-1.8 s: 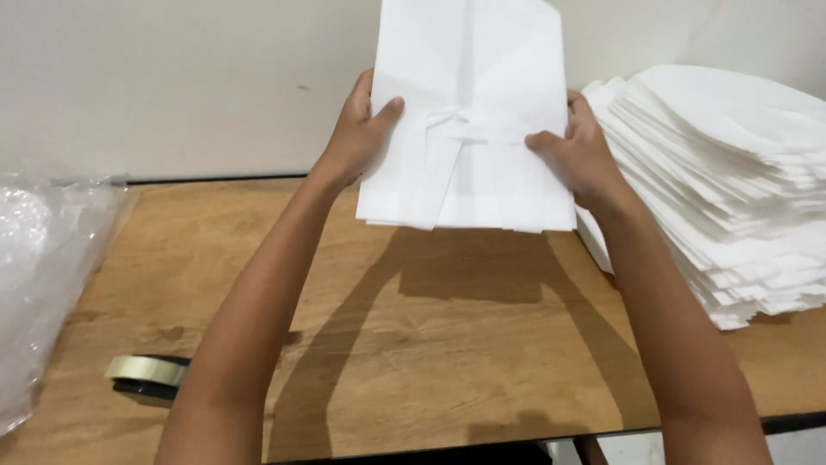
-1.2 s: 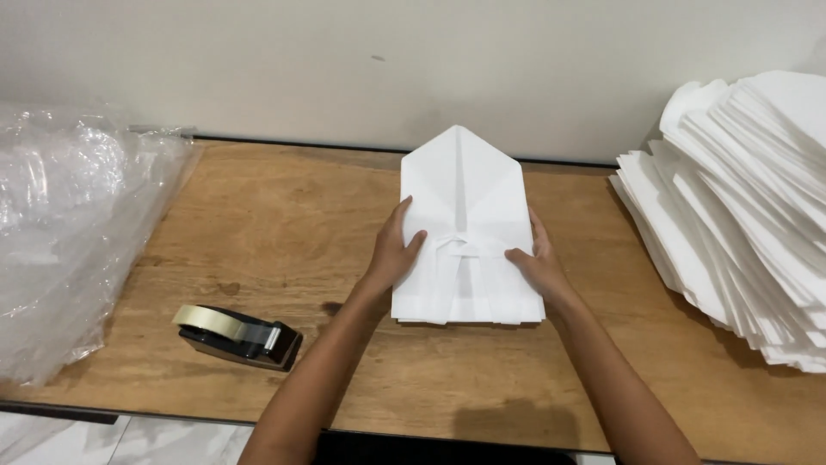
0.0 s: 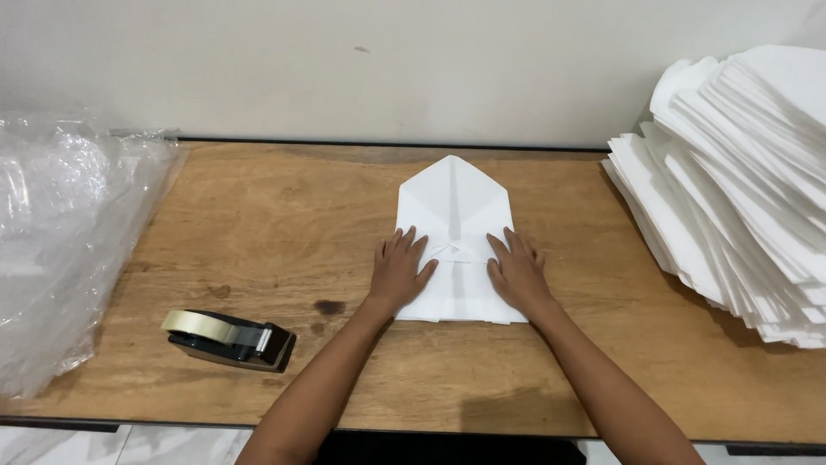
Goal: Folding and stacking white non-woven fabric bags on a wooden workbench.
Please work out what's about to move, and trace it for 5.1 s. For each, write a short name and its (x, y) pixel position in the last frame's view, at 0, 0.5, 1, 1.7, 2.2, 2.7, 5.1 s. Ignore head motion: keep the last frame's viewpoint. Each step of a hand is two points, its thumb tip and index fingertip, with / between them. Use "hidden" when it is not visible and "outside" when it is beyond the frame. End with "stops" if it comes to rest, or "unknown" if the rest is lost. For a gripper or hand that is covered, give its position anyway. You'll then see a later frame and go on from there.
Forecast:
black tape dispenser: (230, 341) (230, 341) (230, 341) (229, 332) (347, 235) (568, 161) (605, 216)
left hand: (436, 259)/(426, 239) (427, 257)/(425, 247) (314, 281)/(331, 240) (174, 279)/(168, 295) (288, 181)/(309, 182) (547, 140)/(526, 124) outside/(775, 125)
right hand: (492, 258)/(488, 237) (490, 263)/(478, 248) (353, 317)/(343, 263) (249, 363)/(259, 325) (359, 276)/(378, 243) (557, 193)/(585, 176) outside

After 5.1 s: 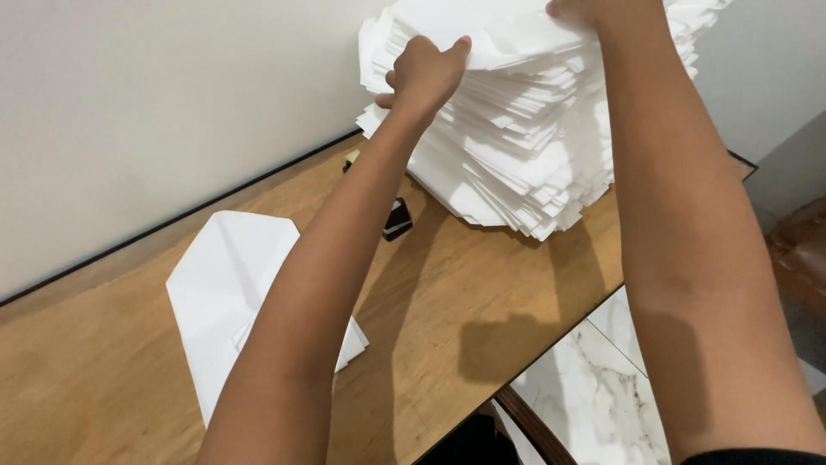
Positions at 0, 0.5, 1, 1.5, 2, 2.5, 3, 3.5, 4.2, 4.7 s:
white non-woven fabric bag: (503, 23) outside outside (245, 6) (184, 316) (212, 336) (234, 361) (214, 358) stops
white non-woven fabric bag: hidden hidden hidden hidden hidden hidden hidden (509, 12) (509, 12) (528, 3)
left hand: (462, 40)/(443, 67) outside outside (278, 108)/(185, 38) (171, 309)/(145, 295) (209, 345)/(166, 326) (228, 362)/(205, 345) (308, 277)/(326, 256) (496, 87)/(520, 65) (466, 2)/(474, 73)
right hand: outside/(605, 15) (627, 88)/(636, 91) outside (375, 50)/outside (263, 303)/(291, 244) (287, 308)/(315, 247) (304, 336)/(312, 278) (341, 275)/(326, 233) outside (581, 16)/(633, 10)

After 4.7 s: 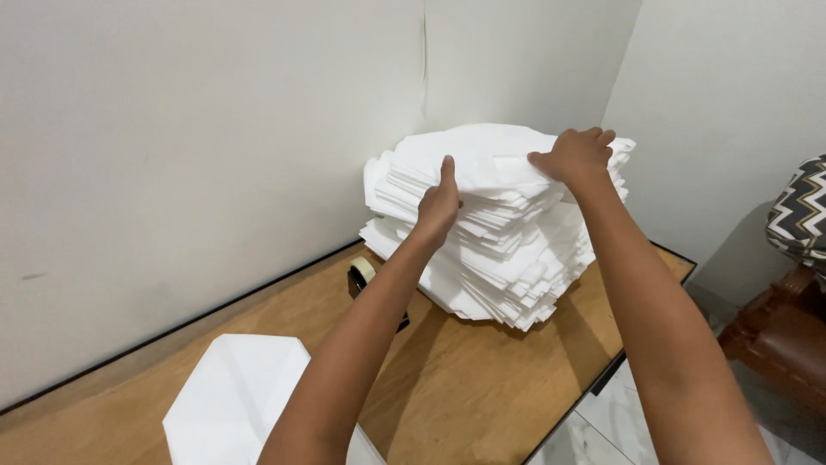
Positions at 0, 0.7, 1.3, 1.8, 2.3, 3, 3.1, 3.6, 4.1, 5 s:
white non-woven fabric bag: (490, 152) (480, 145) (279, 227) (217, 411) (243, 447) outside stops
white non-woven fabric bag: hidden hidden hidden hidden hidden (454, 162) (454, 162) (454, 162) (483, 168) (450, 176)
left hand: (447, 156)/(456, 197) (415, 157)/(425, 161) (220, 254)/(171, 227) (188, 453)/(131, 422) outside/(179, 464) outside outside/(215, 431) (450, 221)/(471, 186) (484, 217)/(488, 208) (416, 204)/(394, 176)
right hand: (529, 158)/(567, 153) (526, 154)/(536, 129) (359, 259)/(370, 176) (287, 411)/(300, 326) (323, 431)/(320, 377) (321, 428)/(316, 377) (327, 397)/(323, 346) (487, 133)/(490, 120) (517, 168)/(561, 163) (508, 162)/(517, 164)

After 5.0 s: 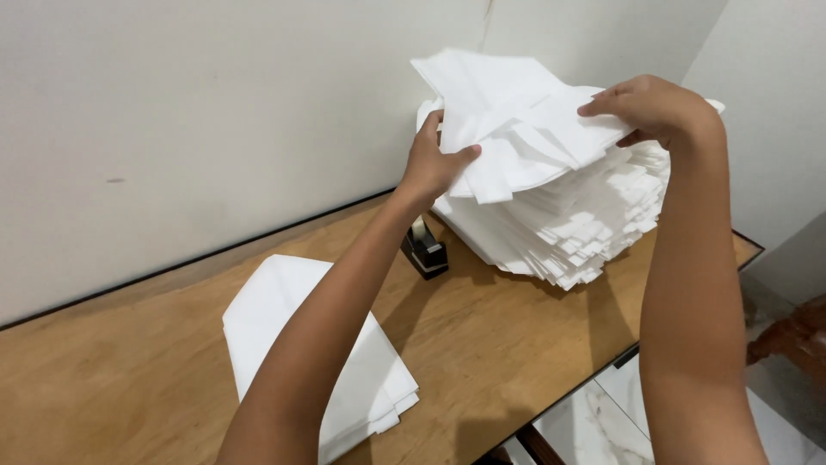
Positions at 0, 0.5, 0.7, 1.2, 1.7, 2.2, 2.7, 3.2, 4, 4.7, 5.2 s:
white non-woven fabric bag: (516, 119) (339, 137) (289, 214) (290, 332) (297, 351) (298, 358) (297, 349) stops
white non-woven fabric bag: hidden hidden hidden hidden hidden hidden (517, 117) (517, 117) (549, 120) (482, 83) (316, 180)
left hand: (477, 146)/(456, 115) (314, 185)/(276, 159) (262, 261)/(219, 241) (247, 363)/(220, 353) (266, 382)/(230, 359) (277, 402)/(244, 363) (326, 342)/(300, 303) (530, 172)/(533, 124) (531, 76)/(488, 75) (456, 97)/(419, 80) (287, 213)/(220, 175)
right hand: (581, 110)/(588, 115) (421, 160)/(430, 139) (360, 252)/(374, 208) (349, 344)/(358, 311) (349, 338)/(365, 298) (359, 351)/(357, 303) (378, 299)/(379, 247) (505, 68)/(536, 39) (598, 97)/(621, 98) (558, 65)/(562, 80) (378, 213)/(403, 161)

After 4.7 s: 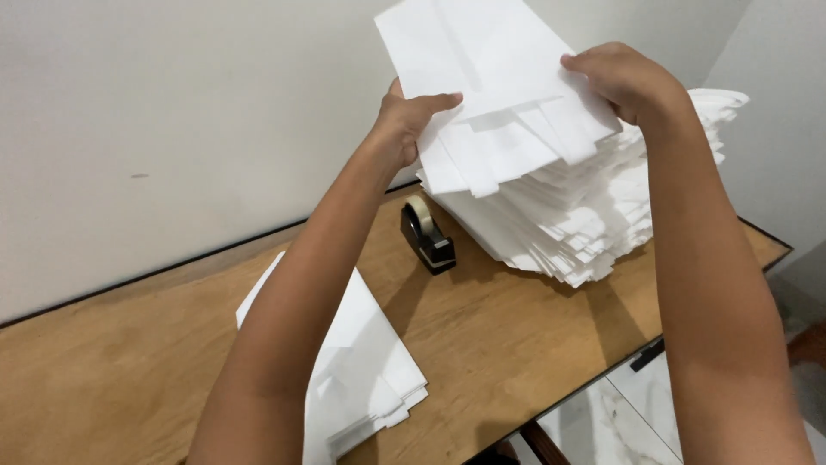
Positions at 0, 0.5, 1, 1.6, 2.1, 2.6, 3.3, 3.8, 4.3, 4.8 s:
white non-woven fabric bag: (488, 80) (318, 180) (305, 336) (302, 345) (306, 344) (298, 339) stops
white non-woven fabric bag: hidden hidden hidden hidden hidden (529, 108) (529, 108) (558, 110) (560, 95) (531, 60)
left hand: (461, 95)/(426, 79) (293, 211)/(231, 174) (276, 355)/(232, 332) (339, 436)/(273, 356) outside/(311, 376) (352, 445)/(324, 354) (563, 176)/(585, 139) (564, 138)/(532, 116) (508, 121)/(504, 120) (483, 105)/(480, 72)
right hand: (567, 60)/(572, 75) (383, 211)/(409, 159) (348, 349)/(368, 291) (368, 343)/(369, 289) (373, 337)/(370, 294) (378, 308)/(375, 265) (580, 94)/(604, 92) (594, 113)/(642, 102) (616, 85)/(640, 87) (572, 67)/(582, 78)

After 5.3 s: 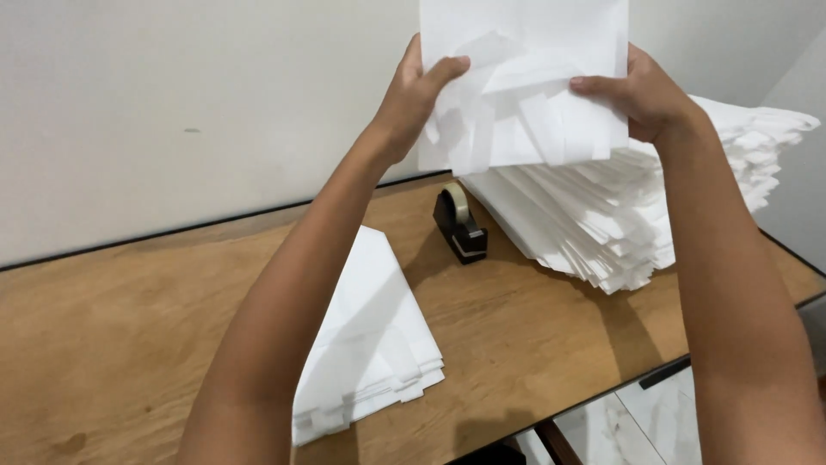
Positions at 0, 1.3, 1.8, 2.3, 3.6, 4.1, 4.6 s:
white non-woven fabric bag: (523, 52) (338, 309) (335, 314) (336, 309) (346, 291) stops
white non-woven fabric bag: hidden (581, 101) (581, 101) (581, 101) (581, 101) (606, 111) (634, 108)
left hand: (467, 58)/(457, 25) (309, 351)/(271, 317) (308, 348)/(281, 325) (308, 346)/(280, 318) (654, 172)/(655, 141) (608, 143)/(604, 145) (596, 82)/(583, 106)
right hand: (573, 85)/(577, 58) (378, 330)/(402, 268) (378, 326)/(399, 276) (388, 319)/(400, 275) (657, 110)/(687, 86) (652, 112)/(705, 123) (691, 113)/(718, 120)

